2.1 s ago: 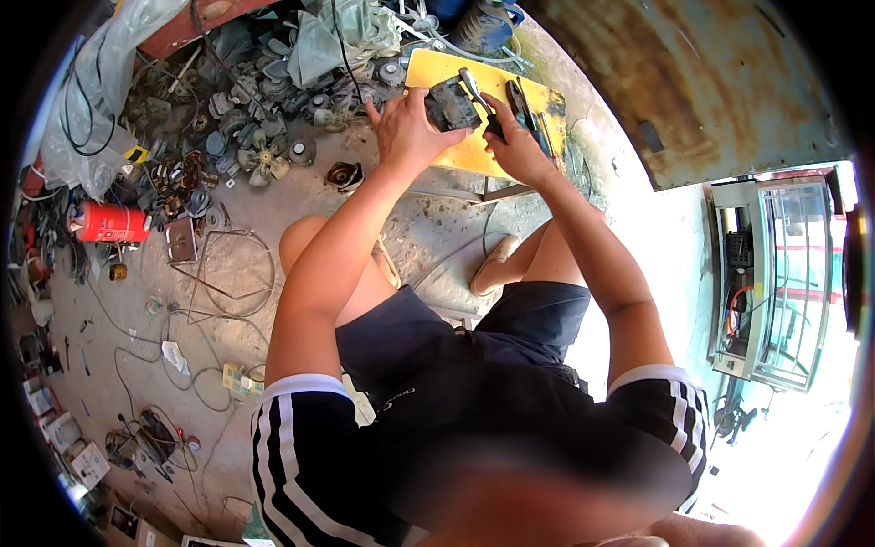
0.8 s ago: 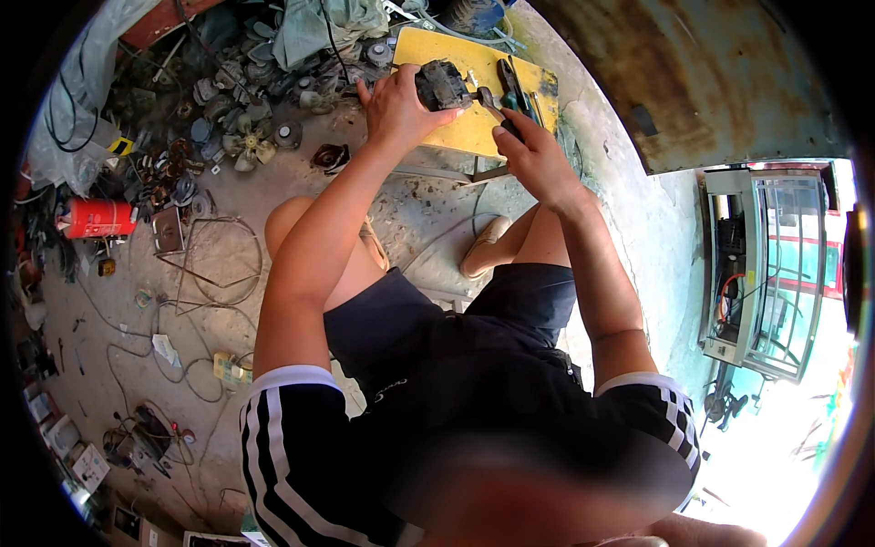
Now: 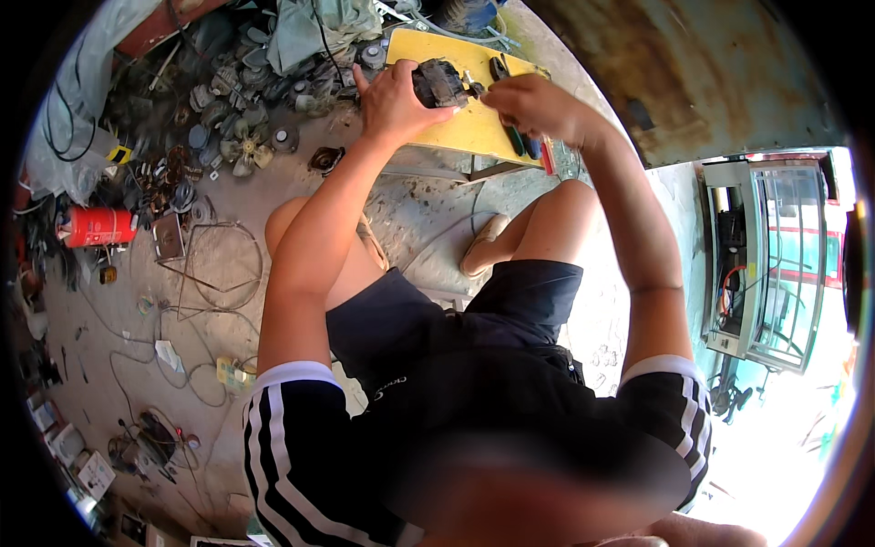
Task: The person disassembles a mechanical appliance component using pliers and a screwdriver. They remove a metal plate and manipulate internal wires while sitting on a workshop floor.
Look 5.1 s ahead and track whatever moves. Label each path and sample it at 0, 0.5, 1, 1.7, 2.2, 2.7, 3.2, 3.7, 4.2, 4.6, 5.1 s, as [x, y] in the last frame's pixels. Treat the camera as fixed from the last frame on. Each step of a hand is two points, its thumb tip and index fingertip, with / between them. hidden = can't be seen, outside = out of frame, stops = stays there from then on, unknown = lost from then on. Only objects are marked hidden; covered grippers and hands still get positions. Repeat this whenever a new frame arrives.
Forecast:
small grey electric motor: [437, 83] [440, 74] [441, 84] [432, 87] [443, 94] [440, 91] [446, 113] [445, 118] [432, 95] [431, 79] [433, 67]
ratchet wrench with black handle: [489, 97] [500, 66] [498, 103] [485, 109] [476, 140] [477, 139] [463, 174] [452, 174] [467, 144] [485, 102] [477, 75]
left hand: [450, 109]/[416, 65] [452, 88]/[429, 39] [451, 111]/[423, 56] [445, 114]/[430, 56] [456, 113]/[451, 67] [462, 109]/[420, 60] [460, 138]/[442, 84] [465, 137]/[446, 90] [459, 94]/[418, 71] [449, 54]/[401, 55] [449, 32]/[400, 48]
right hand: [486, 98]/[487, 110] [496, 65]/[496, 75] [491, 105]/[493, 115] [480, 115]/[482, 124] [476, 150]/[461, 145] [473, 141]/[466, 150] [454, 171]/[449, 186] [449, 178]/[444, 177] [460, 143]/[456, 151] [467, 90]/[476, 103] [441, 74]/[459, 73]

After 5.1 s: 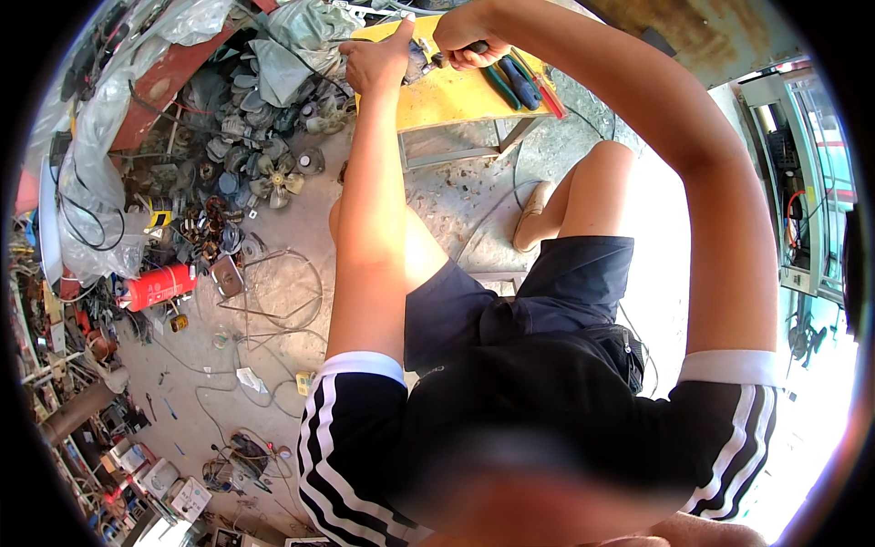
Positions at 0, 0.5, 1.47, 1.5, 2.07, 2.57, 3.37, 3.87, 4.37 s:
small grey electric motor: [413, 60] [413, 64] [404, 65] [403, 66] [405, 67] [409, 61] [426, 86] [432, 92] [431, 92]
ratchet wrench with black handle: [458, 53] [447, 48] hidden hidden [434, 67] [455, 97] [491, 98] [498, 114] [496, 110]
left hand: [412, 21]/[375, 51] [414, 24]/[386, 48] [407, 33]/[386, 44] [406, 33]/[385, 45] [407, 34]/[394, 43] [421, 47]/[389, 41] [448, 114]/[402, 43] [442, 120]/[424, 54] [444, 114]/[404, 41]
right hand: [422, 65]/[438, 59] [425, 60]/[425, 62] [437, 72]/[442, 73] [439, 76]/[445, 76] [463, 94]/[461, 96] [446, 101]/[440, 102] [491, 102]/[484, 88] [503, 120]/[488, 110] [500, 114]/[487, 109]

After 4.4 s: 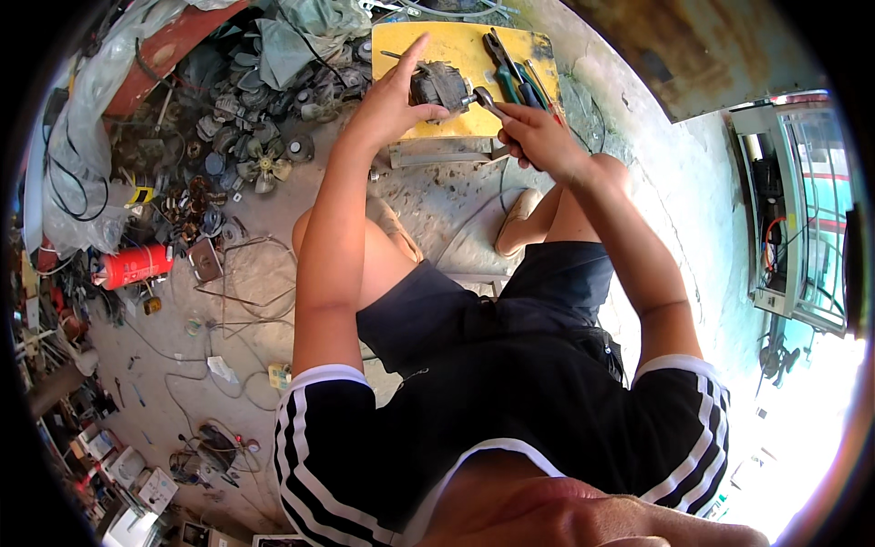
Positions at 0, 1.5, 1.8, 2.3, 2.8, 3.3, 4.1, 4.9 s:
small grey electric motor: [440, 89] [449, 71] [450, 86] [448, 84] [454, 83] [460, 86] [445, 79] [435, 73]
ratchet wrench with black handle: [500, 114] [516, 125] [511, 126] [508, 118] [511, 99] [504, 111] [492, 97] [469, 103]
left hand: [450, 111]/[421, 35] [441, 103]/[444, 97] [428, 125]/[441, 110] [462, 115]/[427, 43] [475, 121]/[438, 52] [480, 73]/[441, 58] [451, 57]/[429, 52] [441, 50]/[420, 46]
right hand: [504, 117]/[491, 112] [517, 128]/[513, 115] [515, 128]/[506, 114] [509, 117]/[495, 110] [494, 96]/[497, 108] [509, 115]/[491, 114] [494, 116]/[492, 119] [463, 118]/[473, 92]

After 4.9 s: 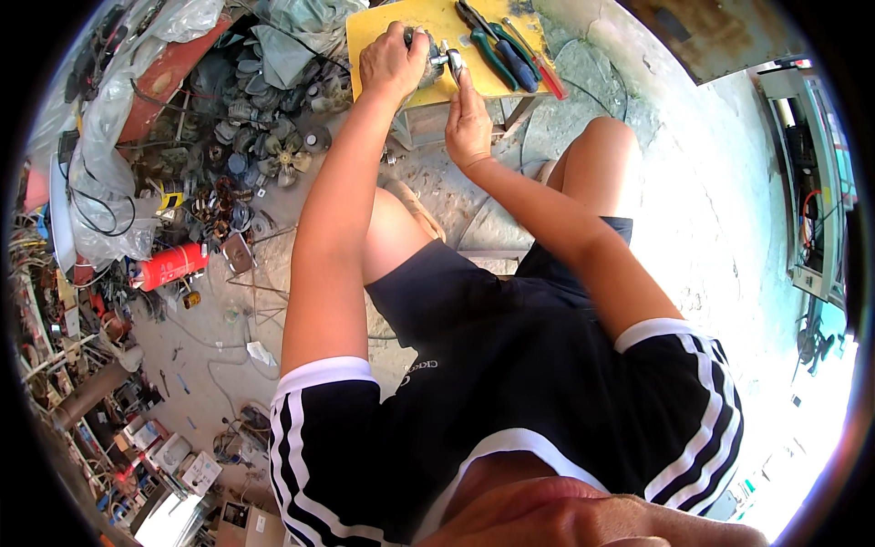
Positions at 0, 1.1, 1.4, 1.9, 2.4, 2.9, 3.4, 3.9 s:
small grey electric motor: [422, 57] [439, 67] stops
ratchet wrench with black handle: [461, 82] [500, 97] [498, 88] [497, 94] [487, 101] [511, 96] [502, 93] [488, 58]
left hand: [422, 33]/[405, 32] [444, 89]/[413, 41] [446, 88]/[421, 36] stops
right hand: [457, 98]/[464, 71] [502, 103]/[496, 87] [494, 85]/[485, 86] [498, 112]/[495, 92] [476, 129]/[495, 89] [517, 120]/[516, 94] [500, 98]/[500, 93] [484, 51]/[509, 62]

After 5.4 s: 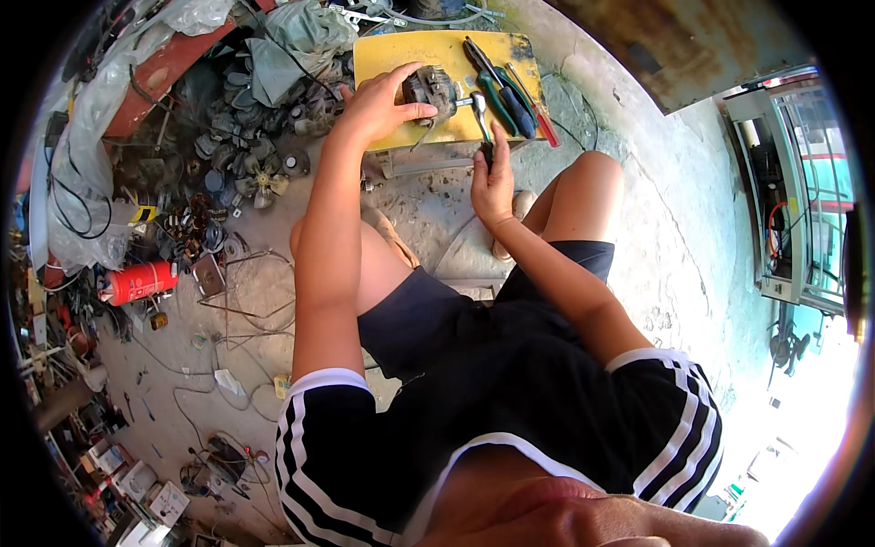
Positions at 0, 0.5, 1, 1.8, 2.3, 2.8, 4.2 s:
ratchet wrench with black handle: [484, 130] [503, 127] [504, 120] [490, 113] [487, 83] [476, 73] [483, 98]
left hand: [434, 111]/[416, 64] [434, 116]/[414, 57] [415, 118]/[433, 80] [427, 122]/[433, 94] [425, 122]/[431, 93] [435, 119]/[421, 72] [414, 69]/[413, 61]
right hand: [479, 154]/[495, 125] [498, 150]/[506, 127] [502, 139]/[504, 121] [496, 125]/[491, 119] [488, 72]/[496, 87] [481, 76]/[483, 80] [468, 95]/[479, 110]

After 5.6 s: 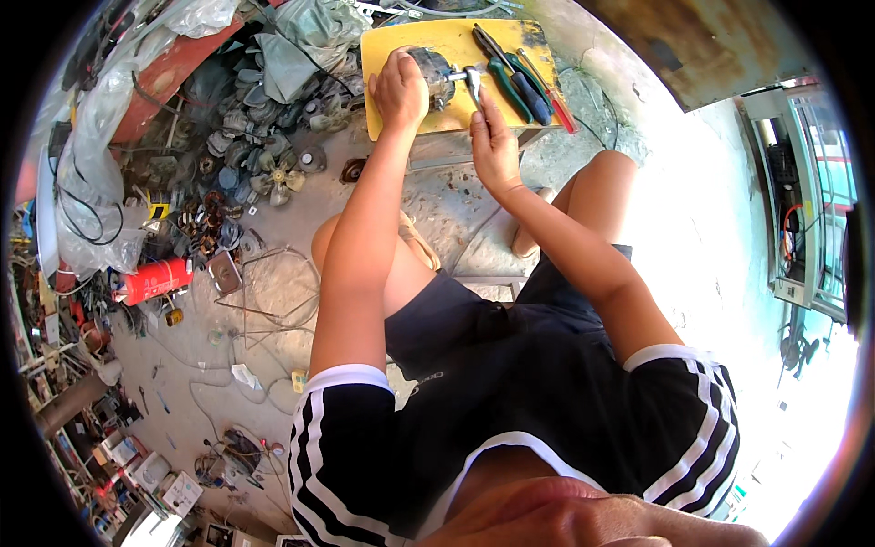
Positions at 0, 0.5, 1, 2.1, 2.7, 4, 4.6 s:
small grey electric motor: [431, 79] [440, 81] [449, 85] [457, 93] [463, 98] stops
ratchet wrench with black handle: [477, 101] [501, 97] [507, 101] [498, 129] [519, 89] [505, 76] [507, 90]
left hand: [402, 55]/[412, 48] [411, 59]/[422, 52] [420, 63]/[429, 56] [436, 67]/[441, 59] [444, 72]/[456, 68] [434, 70]/[446, 67] [441, 76]/[452, 70]
right hand: [476, 117]/[482, 95] [503, 105]/[499, 85] [503, 100]/[493, 96] [493, 148]/[505, 118] [524, 90]/[509, 82] [488, 74]/[493, 80] [496, 84]/[501, 92]

